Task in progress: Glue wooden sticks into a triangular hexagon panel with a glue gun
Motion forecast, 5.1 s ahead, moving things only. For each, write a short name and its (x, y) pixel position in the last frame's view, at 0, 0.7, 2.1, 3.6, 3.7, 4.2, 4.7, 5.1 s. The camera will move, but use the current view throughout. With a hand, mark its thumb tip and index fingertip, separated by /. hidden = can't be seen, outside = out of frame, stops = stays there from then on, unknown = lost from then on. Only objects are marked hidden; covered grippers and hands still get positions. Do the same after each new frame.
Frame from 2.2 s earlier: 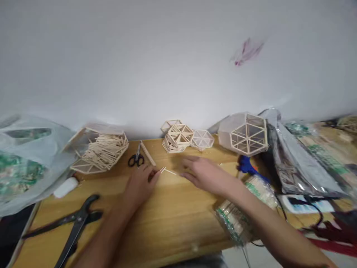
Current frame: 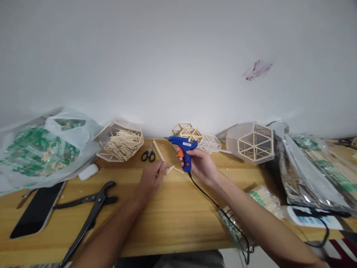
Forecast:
blue hot glue gun: (184, 147) (175, 151) (129, 149) (149, 158) (150, 158) (141, 158) (137, 156) (141, 160)
left hand: (165, 164)/(168, 171) (178, 171)/(176, 174) (133, 153)/(135, 157) (154, 163)/(149, 166) (154, 163)/(149, 167) (145, 161)/(141, 163) (141, 157)/(138, 155) (147, 163)/(145, 161)
right hand: (185, 153)/(178, 149) (175, 158)/(169, 160) (176, 165)/(172, 165) (179, 168)/(175, 168) stops

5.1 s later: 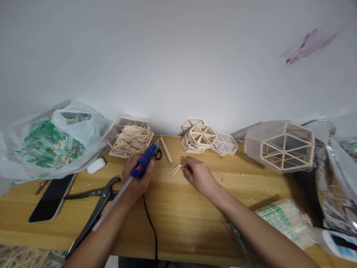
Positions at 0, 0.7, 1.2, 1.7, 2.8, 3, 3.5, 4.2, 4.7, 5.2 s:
blue hot glue gun: (144, 161) (154, 160) (153, 160) (151, 159) (160, 167) (159, 167) (158, 166) (156, 165) stops
long thick wooden stick: (166, 150) (166, 150) (170, 144) (174, 137) (168, 139) stops
handful of short wooden sticks: hidden hidden hidden hidden (128, 138) (125, 139) (127, 138) (125, 137) (124, 137) (115, 142)
left hand: (152, 162)/(150, 160) (158, 165)/(154, 164) (157, 165)/(154, 163) (156, 164)/(152, 163) (159, 169)/(160, 162) (159, 168)/(160, 159) (159, 167)/(159, 159) stops
right hand: (184, 168)/(182, 169) (179, 168)/(176, 166) (166, 157)/(164, 157) (162, 147)/(161, 147) (119, 143)/(123, 132) (119, 147)/(125, 134) (117, 140)/(122, 131) (122, 130)/(122, 129) (116, 131)/(122, 130) (107, 144)/(115, 141)

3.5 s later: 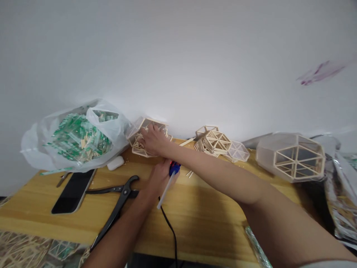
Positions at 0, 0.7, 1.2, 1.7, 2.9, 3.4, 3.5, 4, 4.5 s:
blue hot glue gun: (175, 167) (173, 166) (173, 166) (173, 165) (168, 158) stops
handful of short wooden sticks: (146, 138) (145, 137) (145, 137) (140, 141) (190, 166) stops
left hand: (175, 168)/(176, 161) (175, 167)/(174, 161) (174, 166)/(174, 161) (173, 167)/(174, 162) (172, 161)/(169, 161) stops
right hand: (138, 139)/(142, 132) (144, 131)/(142, 130) (139, 131)/(143, 131) (134, 142)/(139, 140) (182, 165)/(183, 162) (181, 174)/(184, 160) (181, 175)/(184, 159) (182, 165)/(186, 157) (191, 153)/(187, 151)

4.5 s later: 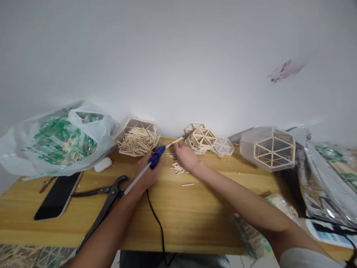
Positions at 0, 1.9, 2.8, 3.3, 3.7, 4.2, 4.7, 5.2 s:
blue hot glue gun: (157, 156) (158, 157) (158, 158) (154, 158) (147, 157) (153, 158) (155, 155) (162, 159)
handful of short wooden sticks: (178, 164) (184, 159) stops
left hand: (160, 159)/(158, 159) (162, 159)/(158, 161) (165, 159)/(160, 164) (163, 160)/(160, 165) (157, 157)/(156, 162) (160, 158)/(157, 164) (165, 156)/(162, 161) (169, 163)/(163, 171)

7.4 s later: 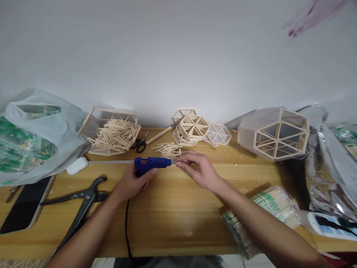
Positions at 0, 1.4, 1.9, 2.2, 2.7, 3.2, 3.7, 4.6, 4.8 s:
blue hot glue gun: (151, 165) (151, 174) (150, 173) (149, 170) (148, 168) (153, 174) (159, 183) stops
short thin wooden stick: (178, 160) (183, 182) (182, 179) (181, 173) (185, 161) (180, 156) (181, 164) stops
left hand: (158, 169)/(151, 176) (151, 182)/(152, 183) (152, 179)/(151, 181) (152, 176)/(153, 179) (153, 172)/(153, 175) (152, 176)/(158, 166) (153, 180)/(159, 174) stops
right hand: (176, 163)/(174, 165) (180, 189)/(181, 183) (179, 183)/(183, 178) (179, 173)/(182, 171) (178, 164)/(183, 162) (178, 161)/(177, 166) (181, 166)/(181, 173) stops

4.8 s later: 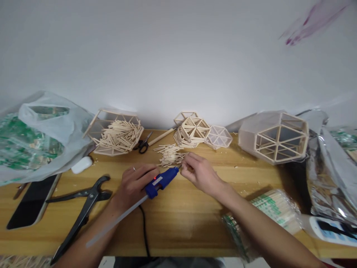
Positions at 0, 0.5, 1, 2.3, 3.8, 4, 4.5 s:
blue hot glue gun: (161, 182) (155, 179) (157, 184) (145, 164) (150, 171) (154, 176) (159, 184)
short thin wooden stick: (182, 166) (183, 164) (184, 174) (185, 155) (183, 162) (182, 165) (180, 177)
left hand: (156, 178)/(161, 174) (149, 176)/(158, 172) (151, 182)/(160, 180) (148, 164)/(148, 164) (153, 170)/(154, 171) (155, 175)/(158, 175) (153, 182)/(161, 182)
right hand: (183, 167)/(184, 172) (178, 168)/(179, 165) (178, 184)/(181, 179) (183, 161)/(181, 160) (184, 160)/(179, 161) (179, 166)/(174, 165) (177, 171)/(179, 176)

